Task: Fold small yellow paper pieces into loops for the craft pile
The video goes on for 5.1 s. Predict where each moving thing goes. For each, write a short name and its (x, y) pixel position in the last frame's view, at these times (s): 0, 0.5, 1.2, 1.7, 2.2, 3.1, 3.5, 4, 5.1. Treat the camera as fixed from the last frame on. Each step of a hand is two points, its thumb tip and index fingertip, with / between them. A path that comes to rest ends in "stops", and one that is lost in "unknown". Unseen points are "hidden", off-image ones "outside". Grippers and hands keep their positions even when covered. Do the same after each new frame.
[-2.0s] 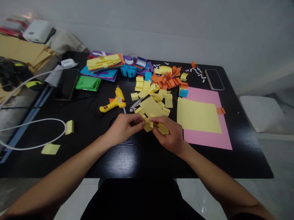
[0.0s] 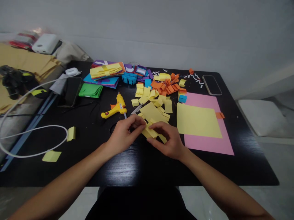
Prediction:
small yellow paper piece: (151, 131) (149, 130) (149, 127) (148, 127) (147, 126) (144, 128) (145, 126) (144, 129) (145, 134)
left hand: (145, 126)/(145, 125) (146, 128)/(146, 125) (147, 134)/(149, 122) (147, 135)/(150, 122) (144, 129)/(148, 125) (146, 129)/(148, 127) (142, 128)/(143, 127) (145, 130)/(149, 128) (146, 129)/(144, 134)
right hand: (149, 138)/(149, 130) (149, 130)/(149, 122) (153, 126)/(153, 118) (151, 127)/(151, 120) (150, 127)/(151, 121) (149, 129)/(148, 124) (149, 128)/(148, 121) (149, 129)/(146, 123) (149, 131)/(145, 131)

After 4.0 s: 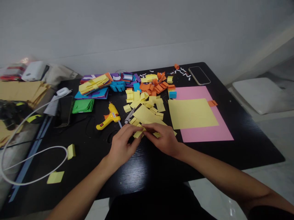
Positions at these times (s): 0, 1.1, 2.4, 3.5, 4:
small yellow paper piece: (139, 133) (141, 138) (142, 143) (145, 140) (145, 138)
left hand: (140, 134)/(143, 131) (141, 132)/(140, 138) (139, 138)/(139, 141) (139, 138)/(146, 134) (139, 137)/(143, 133)
right hand: (144, 132)/(140, 127) (145, 134)/(141, 135) (144, 138)/(140, 138) (142, 135)/(143, 129) (142, 134)/(145, 129)

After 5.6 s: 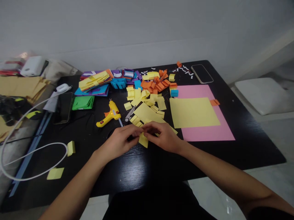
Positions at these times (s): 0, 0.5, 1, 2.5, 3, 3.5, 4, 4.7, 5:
small yellow paper piece: (143, 140) (143, 134) (142, 133) (140, 135) stops
left hand: (139, 136)/(143, 134) (144, 130)/(143, 130) (144, 131)/(140, 132) (141, 129)/(139, 132) stops
right hand: (144, 134)/(140, 129) (146, 130)/(144, 128) (145, 131)/(144, 129) (141, 139)/(142, 128) (141, 140)/(141, 129) (142, 139)/(140, 128) (144, 137)/(140, 129) (142, 136)/(141, 131) (143, 135)/(141, 132)

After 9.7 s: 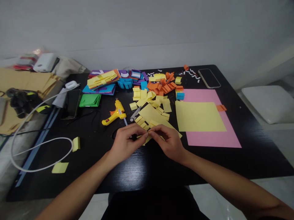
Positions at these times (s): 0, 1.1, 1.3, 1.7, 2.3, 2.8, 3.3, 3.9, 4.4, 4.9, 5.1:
small yellow paper piece: (147, 137) (150, 131) (150, 131) (148, 126) (146, 128) (148, 131) (149, 133) (149, 133) (147, 145) (148, 142) (148, 142)
left hand: (148, 133)/(147, 138) (140, 132)/(147, 132) (140, 132)/(146, 134) (139, 127)/(143, 130) (143, 128)/(140, 131) (144, 132)/(146, 129) (147, 133)/(145, 130) (145, 131)/(145, 130) (147, 139)/(143, 134) (145, 136)/(145, 133) (145, 137)/(146, 139)
right hand: (150, 133)/(149, 134) (151, 130)/(152, 125) (151, 129)/(152, 126) (150, 134)/(151, 124) (152, 130)/(150, 132) (154, 130)/(152, 132) (154, 132)/(152, 133) (152, 130)/(148, 130) (150, 143)/(145, 140) stops

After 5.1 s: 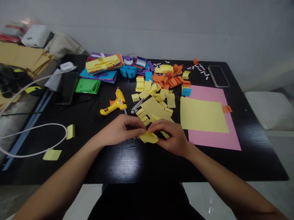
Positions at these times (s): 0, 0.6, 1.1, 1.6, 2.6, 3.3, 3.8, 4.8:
small yellow paper piece: (149, 137) (148, 141) (147, 140) (147, 134) (153, 130) (150, 131) stops
left hand: (147, 131)/(147, 134) (145, 137)/(147, 139) (146, 136)/(146, 137) (146, 127)/(146, 130) (150, 127)/(149, 127) (149, 128)/(153, 126) (148, 127)/(150, 125) (148, 126)/(147, 122)
right hand: (150, 137)/(148, 134) (148, 140)/(146, 136) (149, 137)/(150, 131) (150, 130)/(150, 130) (152, 126)/(154, 126) (152, 125)/(152, 124) (151, 126)/(151, 125) (151, 125)/(150, 126)

